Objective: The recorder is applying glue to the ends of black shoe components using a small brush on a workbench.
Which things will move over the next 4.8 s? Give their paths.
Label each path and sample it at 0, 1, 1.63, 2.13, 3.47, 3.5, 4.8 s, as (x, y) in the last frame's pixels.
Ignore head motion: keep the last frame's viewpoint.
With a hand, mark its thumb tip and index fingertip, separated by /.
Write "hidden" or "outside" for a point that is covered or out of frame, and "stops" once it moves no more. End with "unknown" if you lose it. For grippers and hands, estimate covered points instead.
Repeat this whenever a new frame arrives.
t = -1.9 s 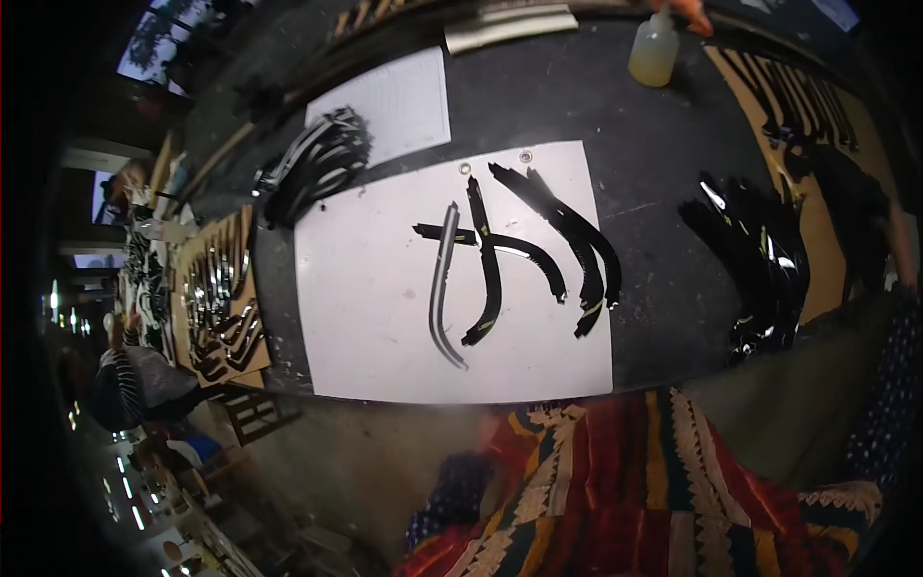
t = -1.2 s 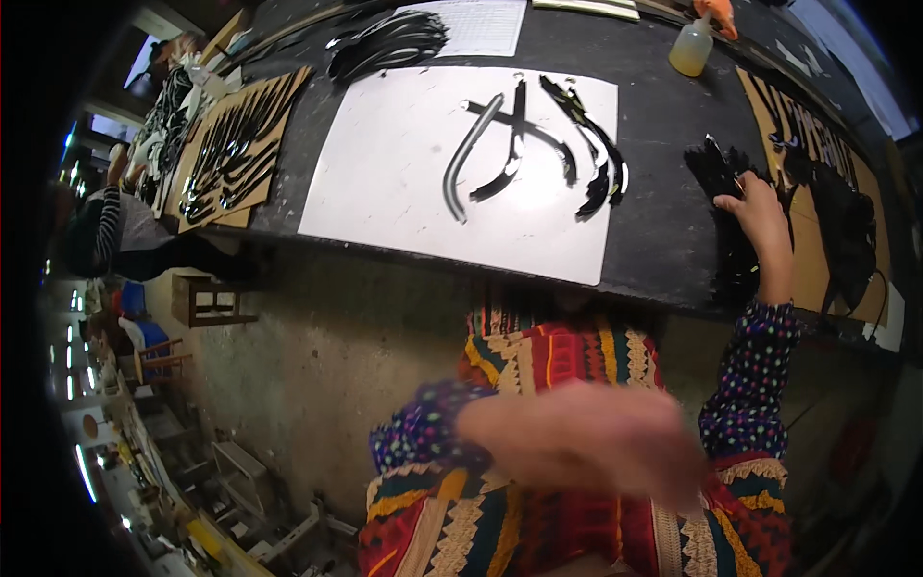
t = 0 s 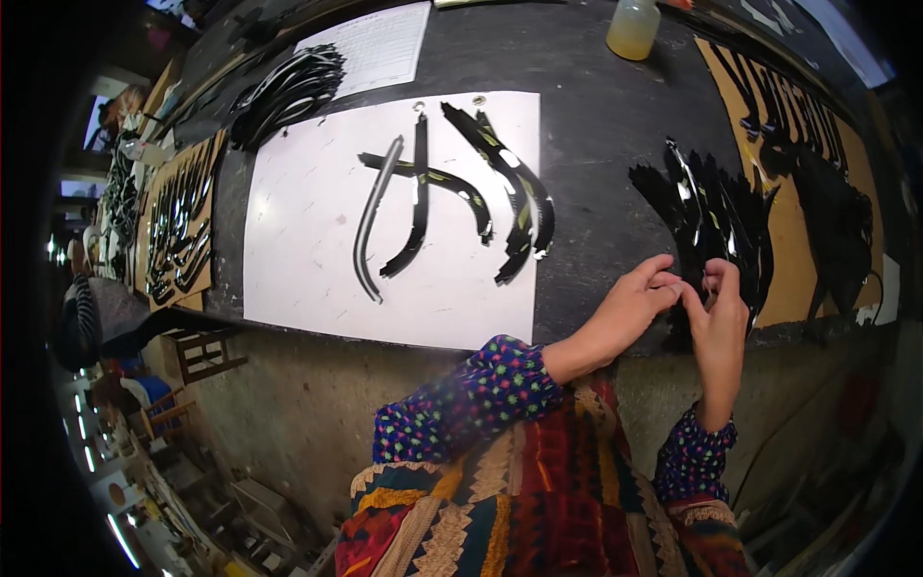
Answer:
yellow and white template strip: hidden (770, 178) (705, 185) (631, 173) (561, 200) stops
bunch of curved black strips: (687, 267) (641, 267) (316, 271) (312, 246) stops
curved grey strip with white stripe: (369, 216) (369, 216) (369, 216) (369, 216) (357, 221) (357, 220) (349, 231)
curved black shoe strip: (421, 205) (421, 205) (421, 205) (421, 205) (378, 212) (377, 209) (370, 222)
curved black shoe strip: (444, 180) (444, 180) (444, 180) (444, 180) (409, 193) (408, 190) (388, 213)
curved black shoe strip: (531, 180) (531, 180) (531, 180) (531, 180) (491, 221) (491, 221) (441, 261)
curved black shoe strip: (512, 180) (512, 180) (512, 180) (512, 180) (467, 217) (464, 218) (400, 250)
left hand: (675, 286)/(668, 258) (653, 309)/(645, 290) (343, 293)/(332, 262) (342, 260)/(317, 217) (466, 274)/(474, 233) (461, 276)/(470, 235) (447, 265)/(462, 229)
right hand: (689, 284)/(706, 266) (776, 195)/(775, 193) (724, 219)/(725, 217) (637, 201)/(637, 188) (541, 251)/(540, 230) (542, 252)/(540, 229) (538, 245)/(534, 222)

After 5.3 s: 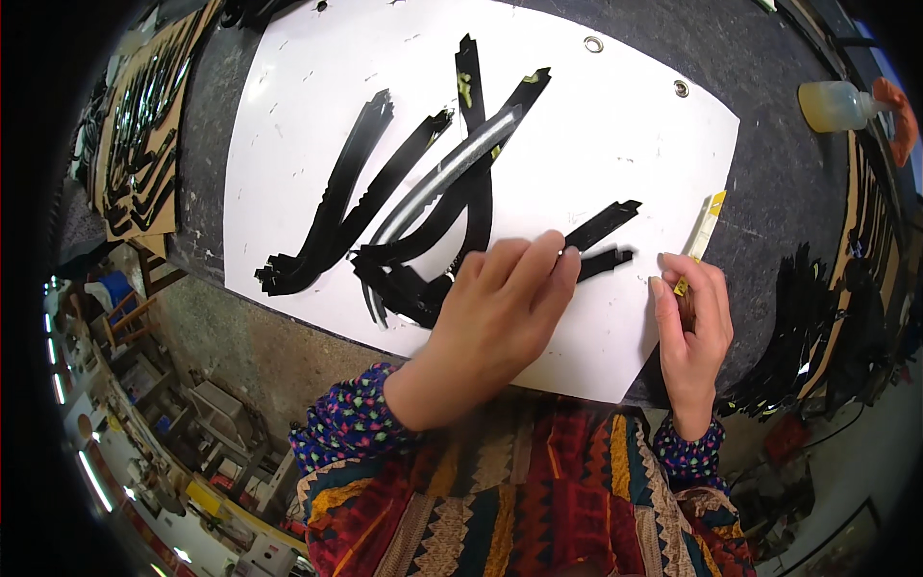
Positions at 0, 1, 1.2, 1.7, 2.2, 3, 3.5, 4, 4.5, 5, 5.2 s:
yellow and white template strip: (701, 242) (654, 244) (688, 226) (637, 195) (697, 198) (622, 275) (620, 256) (622, 259) stops
curved black shoe strip: (541, 278) (587, 287) (632, 270) (669, 282) (660, 283) stops
curved black shoe strip: (512, 281) (458, 322) stops
left hand: (534, 297)/(570, 250) (552, 330)/(592, 277) (612, 327)/(636, 246) (688, 369)/(710, 259) (617, 328)/(658, 284) (547, 307)/(577, 260) (537, 303)/(574, 260) (546, 301)/(580, 274) (548, 301)/(583, 274) (536, 301)/(584, 268) (532, 301)/(585, 263)
right hand: (660, 284)/(667, 259) (658, 297)/(662, 260) (687, 280)/(694, 242) (674, 233)/(665, 209) (710, 254)/(708, 228) (663, 291)/(660, 266) (655, 277)/(648, 261) (649, 280)/(650, 263) (642, 278)/(644, 257) stops

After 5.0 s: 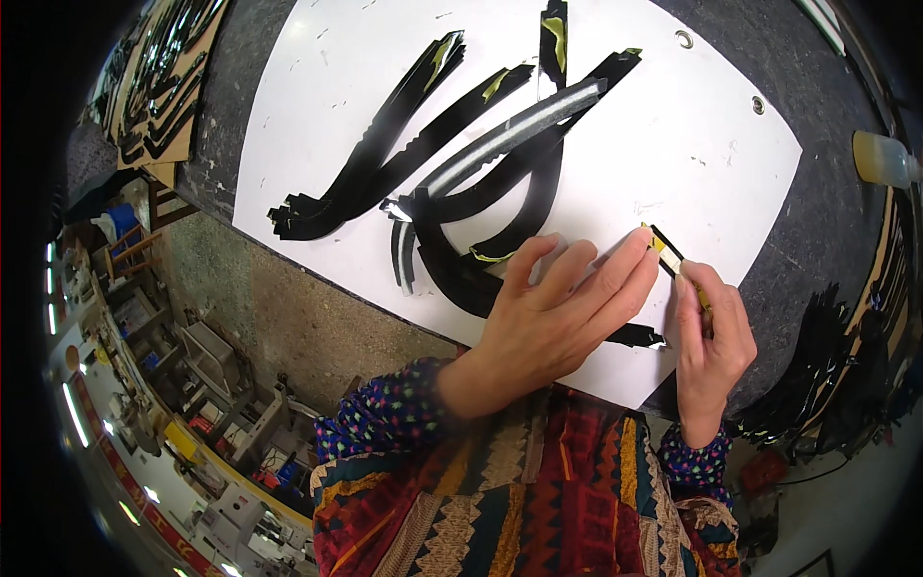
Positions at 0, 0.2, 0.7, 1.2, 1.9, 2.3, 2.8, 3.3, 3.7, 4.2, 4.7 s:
thin gold brush: hidden hidden hidden hidden hidden hidden hidden hidden (739, 274) (731, 236) (745, 269)

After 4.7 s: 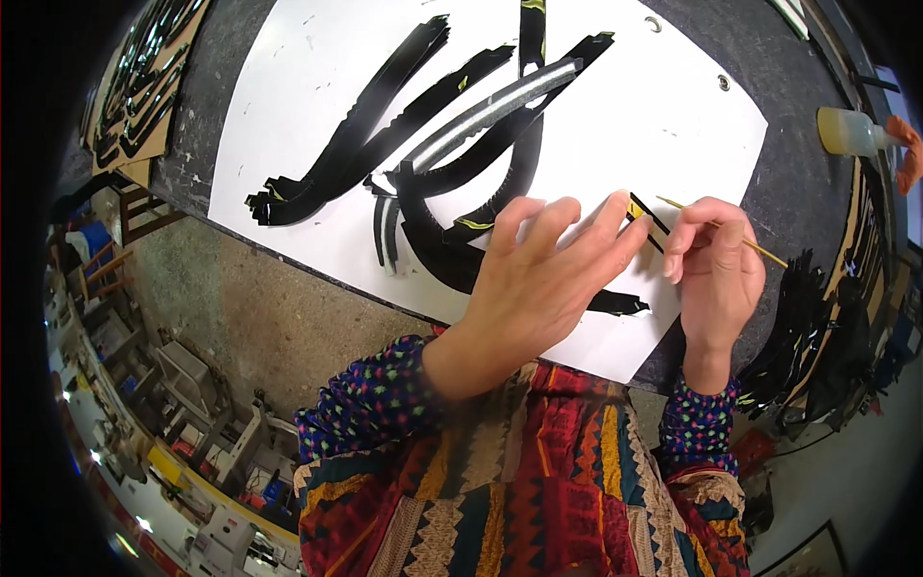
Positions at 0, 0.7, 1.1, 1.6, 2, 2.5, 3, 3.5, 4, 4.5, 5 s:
yellow and white template strip: (658, 235) (646, 219) (644, 217) (643, 217) (642, 217) (655, 234) (654, 224) (658, 216) (691, 193) (709, 208) (709, 208)
thin gold brush: (723, 231) (696, 244) (695, 242) (698, 243) (696, 240) (722, 247) (693, 256) (697, 250) (733, 245) (727, 279) (715, 323)
curved black shoe strip: (685, 263) (685, 263) (685, 263) (685, 263) (685, 263) (685, 263) (685, 263) (685, 263) (685, 263) (691, 278) (674, 311)
left hand: (581, 255)/(630, 230) (598, 259)/(623, 241) (600, 260)/(622, 243) unknown
right hand: (727, 232)/(685, 200) (675, 228)/(661, 223) (680, 226)/(658, 226) (676, 224)/(657, 228) (677, 221)/(653, 226) (717, 230)/(675, 233) (654, 244)/(674, 231) (659, 236)/(675, 225) (702, 225)/(717, 215) (682, 267)/(705, 260) (666, 306)/(692, 291)

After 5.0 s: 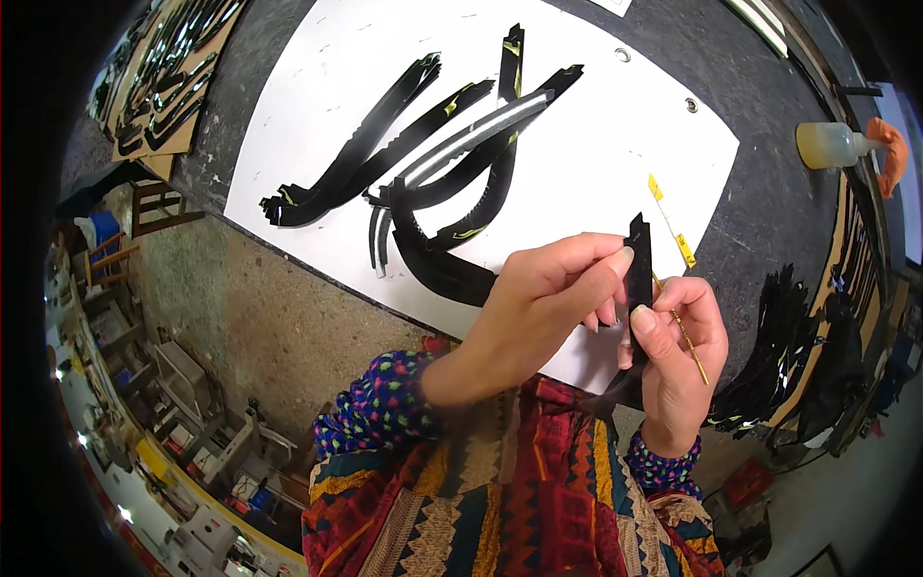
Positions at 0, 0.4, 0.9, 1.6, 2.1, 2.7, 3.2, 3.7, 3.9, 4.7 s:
thin gold brush: (681, 329) (677, 335) (672, 327) (670, 324) (669, 322) (669, 321) (669, 321) (671, 317) (671, 316) (711, 263)
curved black shoe strip: (639, 317) (636, 322) (631, 316) (631, 313) (629, 312) (628, 312) (628, 311) (630, 308) (631, 309) (723, 232)

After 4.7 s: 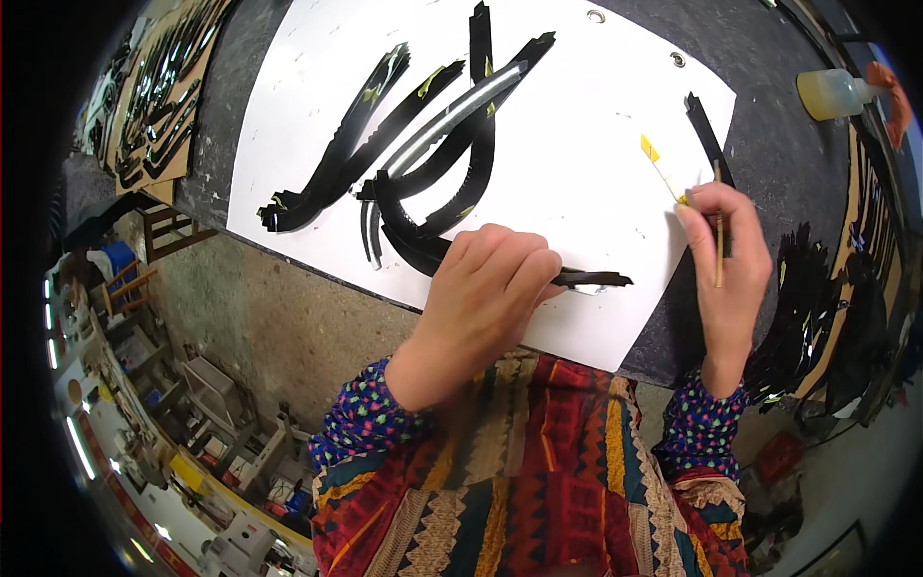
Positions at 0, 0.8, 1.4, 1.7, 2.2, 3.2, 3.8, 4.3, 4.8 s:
yellow and white template strip: (666, 179) (652, 202) (650, 194) stops
thin gold brush: (720, 226) (700, 230) (654, 277) (666, 277) (720, 228) (686, 260) (674, 286) (667, 334) (698, 307)
curved black shoe strip: (469, 265) (584, 267) (587, 268) (593, 272) (636, 304) (676, 316) (645, 304) (627, 285) (613, 283)
curved black shoe strip: hidden (574, 265) (577, 266) (583, 268) (467, 232) (505, 219) stops
left hand: (547, 290)/(549, 269) (598, 252)/(592, 217) (600, 251)/(592, 210) (596, 253)/(583, 207) (476, 211)/(467, 178) (589, 254)/(591, 207) (582, 225)/(579, 192) (571, 248)/(584, 209) (577, 274)/(582, 230)
right hand: (688, 210)/(699, 198) (676, 216)/(686, 207) (611, 266)/(635, 243) (613, 272)/(646, 240) (707, 287)/(730, 247) (658, 252)/(657, 241) (646, 286)/(647, 268) (636, 321)/(642, 311) (671, 291)/(683, 278)

